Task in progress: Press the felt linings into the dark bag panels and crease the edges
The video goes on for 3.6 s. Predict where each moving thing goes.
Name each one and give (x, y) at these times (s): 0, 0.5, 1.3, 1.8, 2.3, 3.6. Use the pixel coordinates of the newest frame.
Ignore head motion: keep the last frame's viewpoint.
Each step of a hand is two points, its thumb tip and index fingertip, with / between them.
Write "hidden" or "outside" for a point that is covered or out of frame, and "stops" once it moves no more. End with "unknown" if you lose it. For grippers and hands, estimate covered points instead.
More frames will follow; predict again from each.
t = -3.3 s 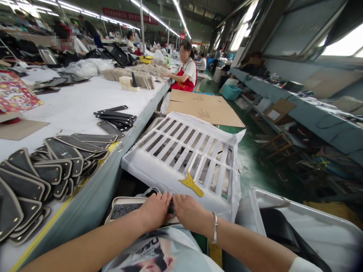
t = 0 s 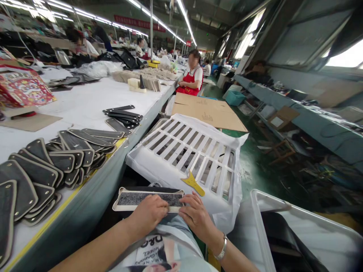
left hand: (166, 212)/(169, 214) (166, 210)/(168, 213) (166, 206)/(167, 208) (163, 206)/(164, 205) (149, 205)/(146, 210) (123, 198)/(122, 202)
right hand: (181, 213)/(179, 213) (180, 215)/(179, 213) (182, 209)/(180, 205) (173, 222)/(167, 212) (164, 221)/(162, 207) (125, 220)/(130, 195)

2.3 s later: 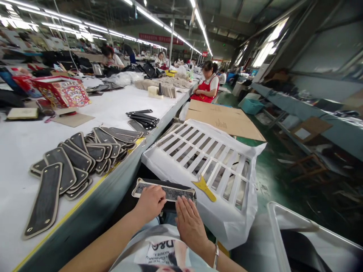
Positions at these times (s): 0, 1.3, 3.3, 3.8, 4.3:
yellow plastic creasing tool: (204, 188) (204, 188) (206, 188) (202, 187) (195, 162)
left hand: (164, 198)/(162, 202) (142, 188)/(141, 191) (146, 190)/(139, 180) (145, 186)/(139, 177) (139, 186)/(140, 176)
right hand: (177, 215)/(176, 202) (142, 208)/(148, 186) (213, 194)/(214, 190) (206, 190)/(205, 186) (193, 161)/(192, 153)

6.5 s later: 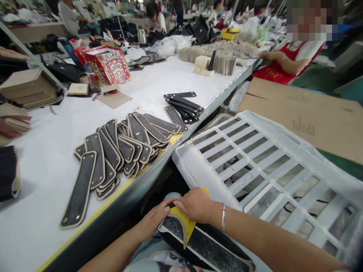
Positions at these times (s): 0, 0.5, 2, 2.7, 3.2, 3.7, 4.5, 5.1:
black bag with gray felt panel: (204, 245) (200, 259) (177, 243) (182, 227) (179, 228) (182, 230) (184, 231) (186, 231)
yellow plastic creasing tool: (187, 218) (189, 226) (242, 237) (231, 223) (228, 224) (229, 227) (230, 226) (234, 218)
left hand: (168, 207)/(176, 198) (171, 208)/(180, 209) (198, 225)/(206, 216) (216, 191)/(232, 225) (218, 205)/(228, 223) (220, 209)/(224, 226) (222, 217)/(226, 218) (225, 214)/(222, 223)
right hand: (174, 203)/(184, 206) (180, 210)/(190, 215) (243, 221)/(237, 235) (226, 202)/(230, 217) (222, 202)/(226, 215) (222, 205)/(225, 216) (219, 212)/(226, 217) (219, 205)/(225, 210)

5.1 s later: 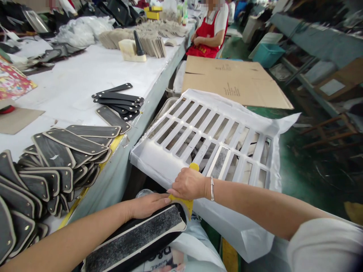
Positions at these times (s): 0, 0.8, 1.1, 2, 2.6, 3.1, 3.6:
black bag with gray felt panel: (135, 239) (128, 237) (129, 247) (125, 247) (124, 247) stops
yellow plastic creasing tool: (185, 195) (214, 236) (212, 246) (197, 229) (195, 229) (192, 229) (188, 233)
left hand: (172, 199)/(178, 205) (176, 235)/(172, 193) (174, 228)/(176, 195) (167, 225)/(181, 197) (165, 225)/(178, 200) (166, 231)/(177, 202) (167, 228)/(175, 201)
right hand: (169, 191)/(180, 191) (206, 229)/(215, 234) (207, 246)/(209, 242) (189, 229)/(191, 226) (187, 229)/(188, 226) (184, 229)/(187, 227) (180, 227)/(183, 230)

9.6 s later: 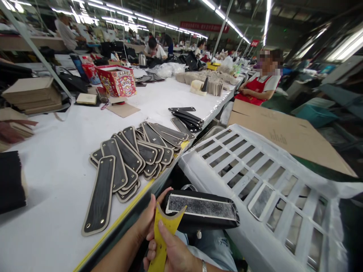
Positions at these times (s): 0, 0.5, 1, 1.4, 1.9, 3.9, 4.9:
yellow plastic creasing tool: (163, 236) (167, 232) (170, 229) (175, 224) (175, 224) hidden (173, 169)

